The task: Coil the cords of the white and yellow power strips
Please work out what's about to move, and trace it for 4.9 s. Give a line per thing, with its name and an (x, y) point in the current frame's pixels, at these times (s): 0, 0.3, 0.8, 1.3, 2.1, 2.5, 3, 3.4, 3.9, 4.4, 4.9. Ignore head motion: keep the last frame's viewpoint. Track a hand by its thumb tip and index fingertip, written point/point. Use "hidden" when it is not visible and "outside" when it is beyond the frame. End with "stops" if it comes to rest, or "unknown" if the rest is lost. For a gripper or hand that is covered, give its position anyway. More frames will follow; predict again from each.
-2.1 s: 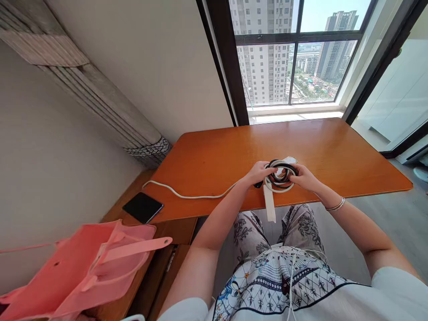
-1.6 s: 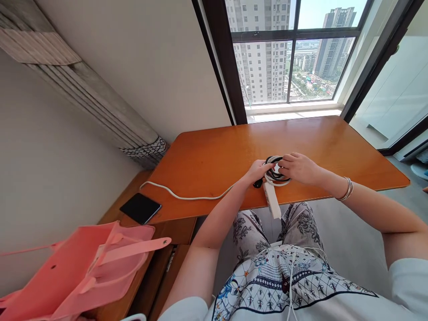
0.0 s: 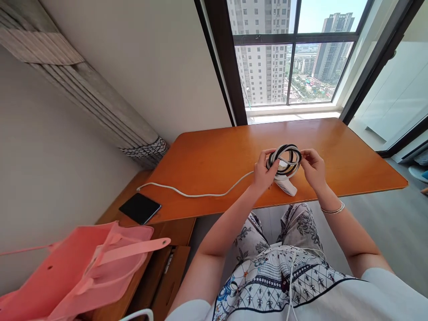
white power strip with gray cord: (286, 185) (286, 186) (287, 189) (275, 179) (290, 146) (283, 161) (291, 179) (286, 154) (252, 152) (247, 146) (263, 173)
yellow power strip with black cord: (284, 167) (283, 168) (285, 170) (284, 166) (279, 152) (270, 163) (283, 178) (286, 144) (262, 143) (229, 151) (252, 167)
left hand: (280, 160)/(275, 152) (280, 162)/(275, 153) (289, 182)/(283, 166) (281, 159)/(276, 160) (272, 108)/(269, 118) (279, 132)/(275, 138) (292, 155)/(289, 154) (250, 122)/(254, 123) (217, 127)/(220, 133) (206, 131)/(216, 136) (252, 146)/(253, 147)
right hand: (300, 157)/(298, 156) (291, 159)/(297, 158) (301, 151)/(296, 152) (303, 140)/(307, 139) unknown

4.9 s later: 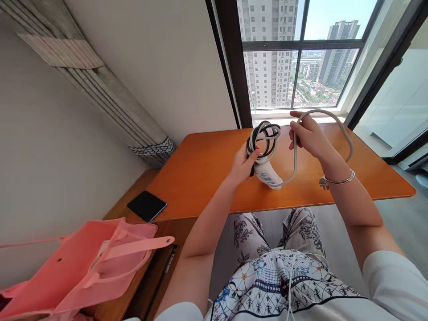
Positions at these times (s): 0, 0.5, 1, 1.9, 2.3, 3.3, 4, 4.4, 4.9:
white power strip with gray cord: (268, 175) (280, 182) (283, 178) (284, 160) (283, 183) (287, 185) (265, 170) (224, 162) (210, 162)
yellow power strip with black cord: (257, 169) (269, 181) (272, 182) (276, 170) (269, 180) (272, 188) (255, 181) (219, 176) (205, 176)
left hand: (258, 148)/(258, 149) (268, 156)/(269, 157) (280, 149)/(278, 154) (253, 129)/(259, 139) (254, 146)/(262, 154) (263, 144)/(268, 146) (267, 171)/(260, 161) (228, 160)/(221, 159) unknown
right hand: (288, 123)/(287, 115) (295, 101)/(293, 104) (258, 115)/(257, 109) (281, 172)/(280, 175) unknown

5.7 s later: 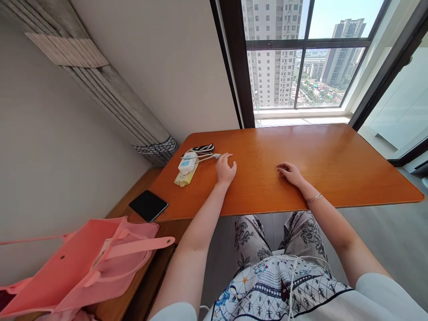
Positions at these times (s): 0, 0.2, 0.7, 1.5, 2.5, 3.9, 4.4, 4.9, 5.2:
left hand: (233, 162)/(233, 155) (250, 168)/(252, 165) (249, 166)/(252, 167) (248, 166)/(250, 167) (250, 167)/(252, 169) (250, 168)/(252, 170) (250, 168)/(251, 166) (235, 164)/(233, 159) (191, 166)/(180, 157)

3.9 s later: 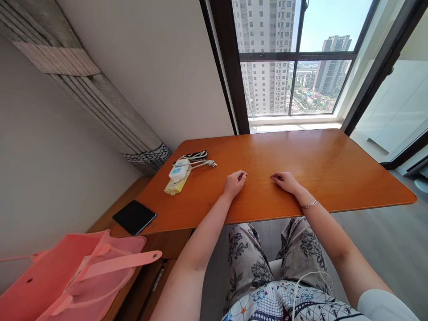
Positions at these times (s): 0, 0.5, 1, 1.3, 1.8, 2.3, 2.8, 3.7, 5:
yellow power strip with black cord: (176, 184) (176, 184) (176, 184) (176, 184) (176, 184) (176, 184) (176, 184) (176, 184) (194, 175)
black smartphone: (134, 218) (134, 218) (134, 218) (134, 218) (153, 215) (150, 205) (147, 193) hidden (147, 207)
left hand: (245, 174)/(247, 177) (245, 175)/(246, 172) (229, 171)/(227, 166) (183, 174)/(172, 165) (161, 192)/(135, 187) unknown

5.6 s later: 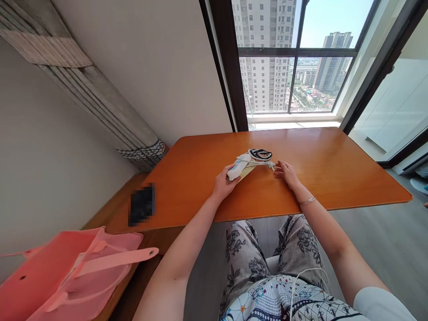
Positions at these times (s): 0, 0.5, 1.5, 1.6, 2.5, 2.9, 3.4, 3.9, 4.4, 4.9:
white power strip with gray cord: (238, 167) (248, 172) (250, 175) (250, 175) (245, 179) (245, 180) (253, 177) (253, 177) (252, 170) (234, 162)
yellow power strip with black cord: (245, 172) (245, 180) (232, 177) (233, 177) (232, 177) (232, 177) (233, 177) (233, 177) (231, 176) (240, 171)
left hand: (239, 177)/(235, 165) (239, 181)/(247, 170) (263, 164)/(261, 156) (263, 165)/(260, 156) (261, 163)/(260, 156) (261, 165)/(260, 155) (262, 169)/(262, 157) (260, 162)/(263, 159) (254, 167)/(258, 159) (245, 160)/(244, 154)
right hand: (279, 161)/(273, 163) (280, 161)/(278, 163) (275, 170)/(279, 163) (275, 170)/(278, 163) (275, 165)/(276, 164) (272, 167)/(276, 166) (275, 168)/(281, 163) (286, 160)/(290, 159) (301, 160)/(306, 155) (314, 155)/(309, 160)

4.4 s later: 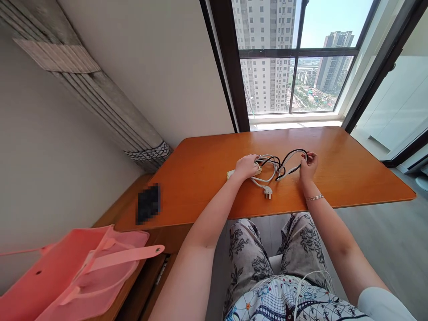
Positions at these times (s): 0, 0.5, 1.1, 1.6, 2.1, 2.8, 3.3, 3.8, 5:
white power strip with gray cord: (254, 169) (238, 160) (236, 161) (232, 162) (220, 158) (221, 168) stops
yellow power strip with black cord: (233, 175) (242, 170) (239, 171) (238, 173) (231, 172) (242, 165) (241, 162) (248, 143) (222, 142)
left hand: (256, 166)/(260, 158) (247, 159)/(246, 154) (244, 162)/(234, 154) (239, 165)/(233, 156) (222, 162)/(225, 148) (245, 168)/(240, 164) (246, 163)/(241, 160) (251, 134)/(244, 131) (214, 130)/(213, 129)
right hand: (303, 159)/(308, 154) (316, 154)/(311, 158) (305, 166)/(309, 164) (292, 170)/(291, 168) (303, 164)/(301, 159) (299, 164)/(298, 162) (297, 166)/(297, 161) (294, 172)/(291, 169) (334, 128)/(327, 131)

